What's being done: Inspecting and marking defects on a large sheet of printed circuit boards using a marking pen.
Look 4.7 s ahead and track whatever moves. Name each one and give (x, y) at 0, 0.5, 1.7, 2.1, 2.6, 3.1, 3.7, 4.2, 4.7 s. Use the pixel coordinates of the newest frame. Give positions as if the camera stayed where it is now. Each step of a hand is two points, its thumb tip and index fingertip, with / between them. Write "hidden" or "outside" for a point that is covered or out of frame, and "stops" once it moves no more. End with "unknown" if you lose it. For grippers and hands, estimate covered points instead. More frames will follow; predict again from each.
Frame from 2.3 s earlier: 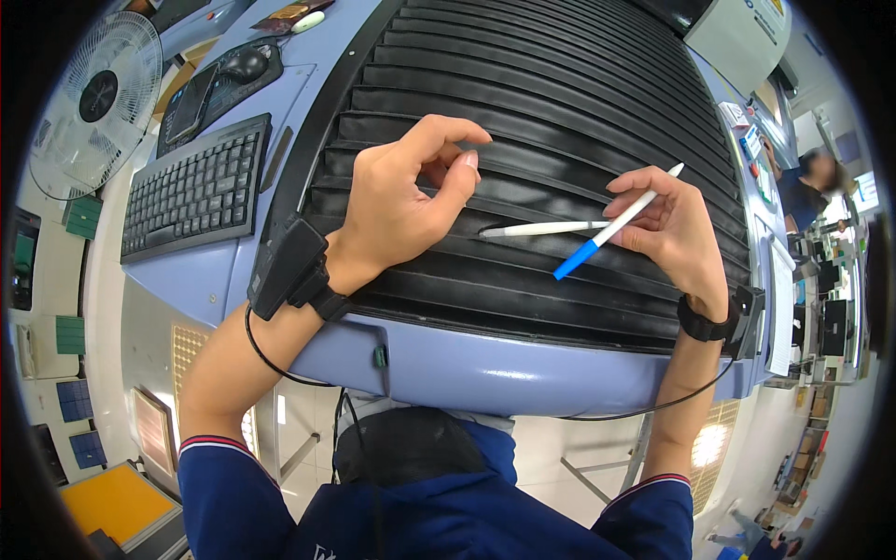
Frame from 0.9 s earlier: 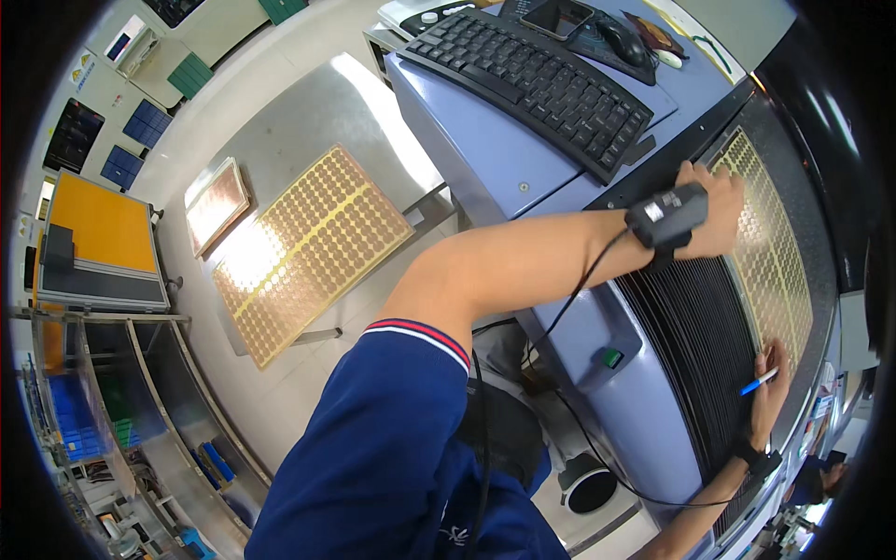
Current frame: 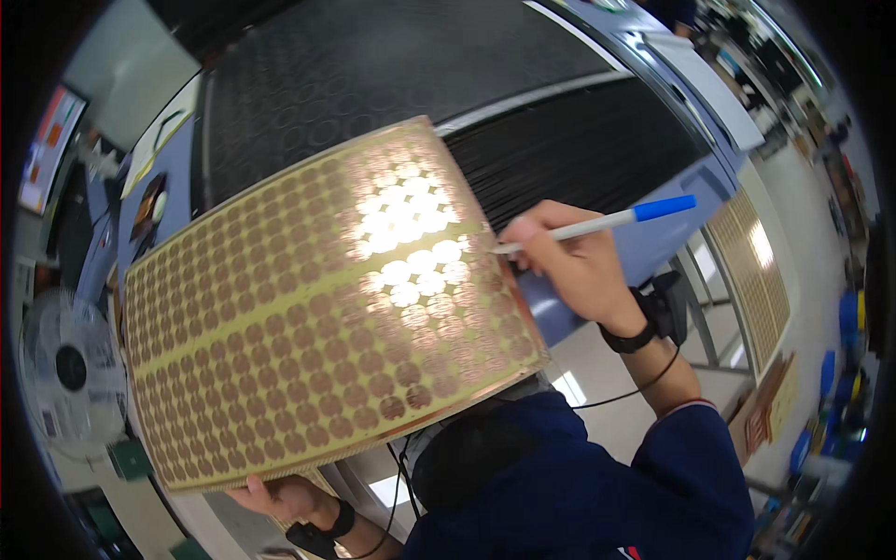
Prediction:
white marking pen with blue cap: (595, 225) (593, 245) (647, 202) (705, 216) (744, 275) (739, 332) (855, 403) (830, 279) (437, 97)
copper and yellow circuit board sheet: (319, 311) (332, 300) (322, 543) (324, 539) (307, 512) stops
copper and yellow circuit board sheet: (750, 277) (750, 277) (750, 277) (750, 277) (750, 277) (783, 251) hidden outside (356, 76)
left hand: (245, 476)/(210, 448) (238, 484)/(207, 456) (389, 551)/(385, 546) (382, 535)/(387, 524) (346, 502)/(342, 497) (261, 446)/(254, 430) (234, 466)/(232, 436) (248, 464)/(236, 435) (252, 459)/(244, 433)
right hand: (515, 227)/(515, 249) (512, 241)/(525, 259) (607, 179)/(592, 193) (712, 207)/(696, 200) (748, 271)/(759, 279) (748, 332)/(752, 317) unknown

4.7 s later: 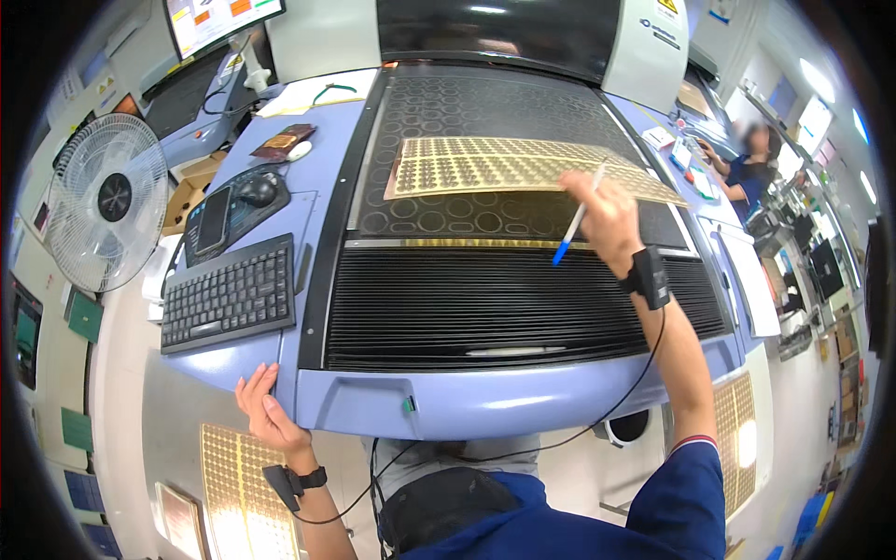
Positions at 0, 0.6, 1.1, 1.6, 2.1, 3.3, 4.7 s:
white marking pen with blue cap: (578, 217) (513, 275) (523, 269) (690, 473) outside (755, 439) (479, 302)
copper and yellow circuit board sheet: (525, 168) (486, 185) (494, 191) (475, 102) stops
left hand: (267, 397)/(271, 372) (259, 384)/(262, 363) (301, 249)/(306, 239) (387, 217)/(400, 209) (373, 213)/(387, 205) (382, 227)/(391, 214) (448, 279)/(444, 270)
right hand: (584, 193)/(570, 180) (489, 273)/(499, 244) (503, 254)/(506, 235) (672, 436)/(634, 437) (602, 545)/(573, 558) (758, 399)/(765, 385) (461, 285)/(455, 267)

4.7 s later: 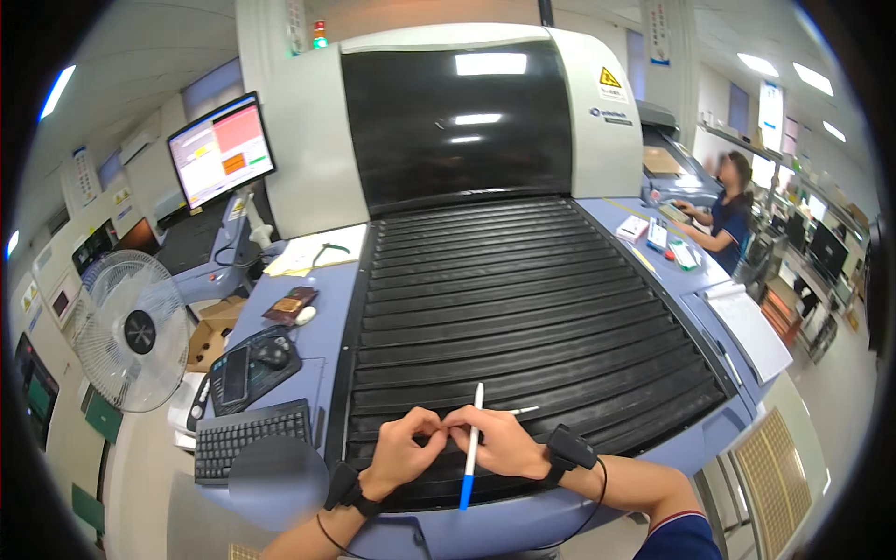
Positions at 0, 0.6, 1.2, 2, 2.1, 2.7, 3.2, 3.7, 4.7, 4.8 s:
white marking pen with blue cap: (472, 447) (477, 441) (476, 440) (482, 426) (483, 425) (498, 397) (505, 389) (522, 363) (593, 289) (595, 287)
copper and yellow circuit board sheet: (457, 246) (457, 246) (457, 246) (457, 246) (457, 246) (457, 246) (457, 246) (474, 318) (489, 303) (485, 310)
left hand: (444, 430)/(438, 423) (449, 425)/(442, 420) (443, 426)/(436, 419) (427, 411)/(419, 410) (430, 413)/(422, 411) (384, 389)/(377, 389) (383, 388)/(376, 388) (388, 393)/(366, 367) (422, 383)/(401, 354) (421, 383)/(400, 354)
right hand: (454, 435)/(447, 421) (462, 429)/(454, 420) (457, 430)/(450, 418) (470, 415)/(465, 399) (472, 413)/(466, 397) (493, 386)/(484, 371) (500, 374)/(493, 360) (511, 354)/(512, 334) (563, 289)/(544, 289) (558, 301)/(538, 300)

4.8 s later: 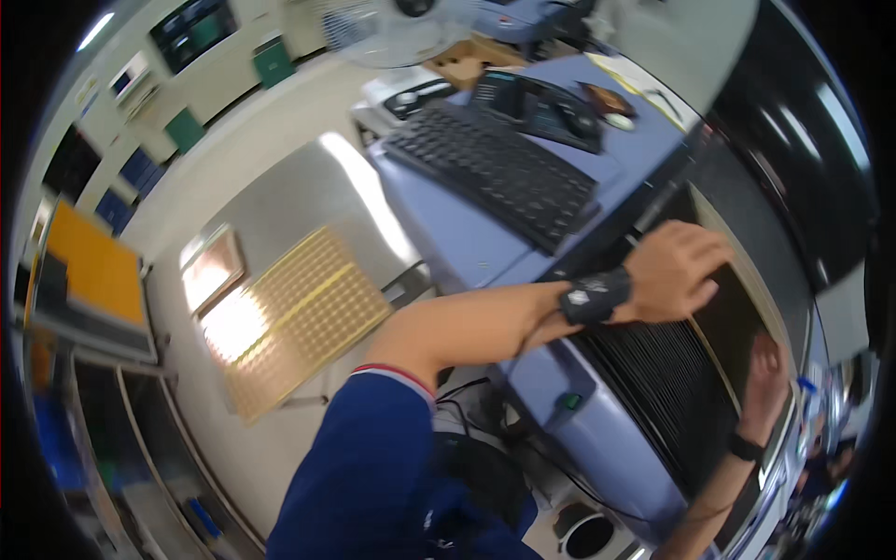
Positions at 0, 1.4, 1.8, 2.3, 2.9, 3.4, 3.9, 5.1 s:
white marking pen with blue cap: (801, 381) (700, 392) (700, 392) (709, 391) (700, 393) (698, 391) (698, 393) (703, 399)
copper and yellow circuit board sheet: (735, 287) (809, 355) (825, 373) hidden hidden hidden hidden hidden
left hand: (709, 292)/(724, 256) (494, 179)/(471, 142) (511, 182)/(505, 161) unknown
right hand: (781, 354)/(773, 334) (703, 379)/(720, 366) (704, 378)/(722, 370) (711, 374)/(729, 360) (702, 373)/(718, 353) stops

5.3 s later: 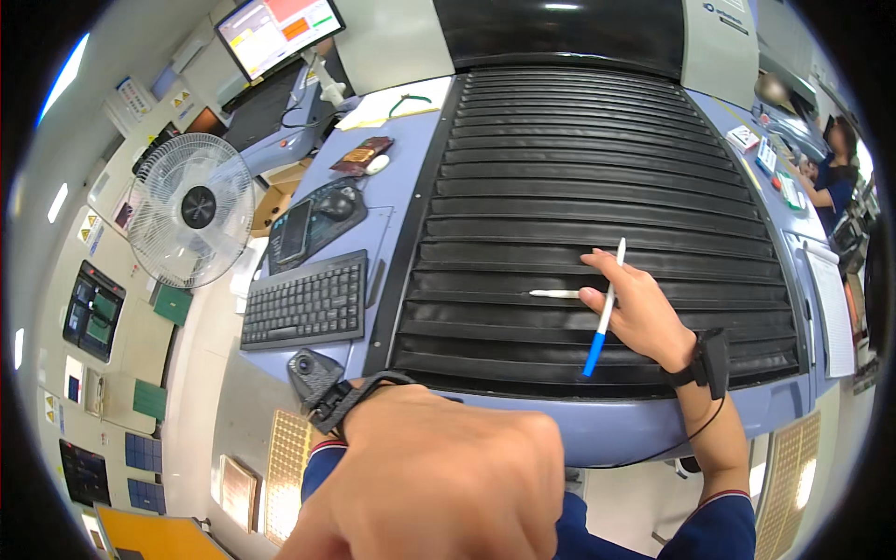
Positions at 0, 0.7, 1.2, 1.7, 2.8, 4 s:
white marking pen with blue cap: (606, 308) (601, 305) (610, 306) (607, 306) hidden (663, 246)
left hand: outside/(413, 506) outside/(508, 555) outside outside/(478, 552) outside/(578, 528) (466, 217)/(455, 211)
right hand: (584, 295)/(590, 258) (581, 293)/(586, 257) (587, 294)/(590, 257) (585, 292)/(589, 256) (604, 286)/(603, 258) (640, 234)/(647, 200)

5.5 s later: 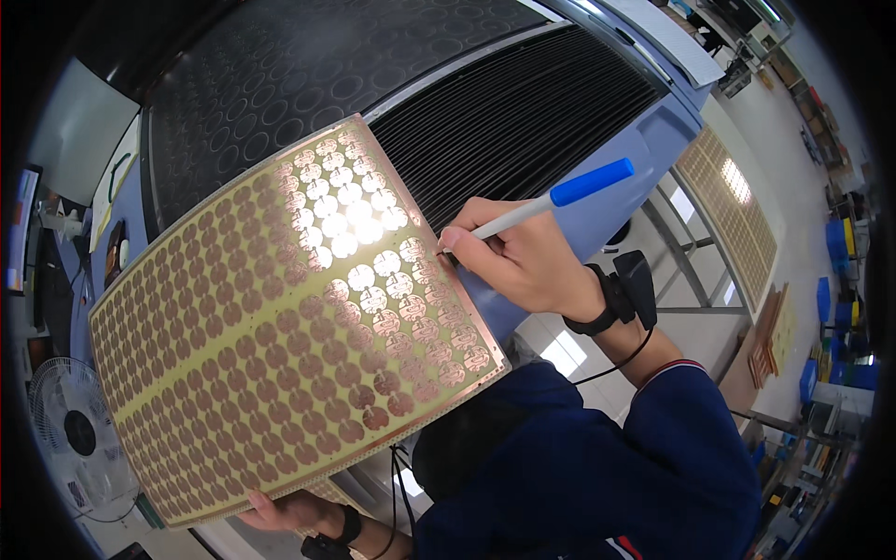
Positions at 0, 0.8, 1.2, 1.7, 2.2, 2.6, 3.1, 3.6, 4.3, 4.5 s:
white marking pen with blue cap: (535, 207) (600, 171) (593, 153) (667, 137) (720, 201) (701, 263) (756, 254) hidden (795, 138) (788, 152)
copper and yellow circuit board sheet: (280, 319) (255, 451) outside outside (272, 540) stops
copper and yellow circuit board sheet: (728, 210) (728, 210) (728, 210) (728, 210) (728, 210) (750, 203) hidden hidden outside outside
left hand: (245, 493)/(219, 473) outside outside/(400, 559) (409, 535)/(407, 527) (406, 521)/(403, 515) (250, 531)/(247, 514) (179, 465)/(192, 450) (197, 465)/(202, 448) (203, 453)/(215, 441) (204, 454)/(217, 443)
right hand: (452, 235)/(468, 256) (559, 159)/(539, 169) (548, 145)/(526, 157) (665, 133)/(642, 125) (724, 197)/(729, 194) (711, 263)/(712, 245) unknown

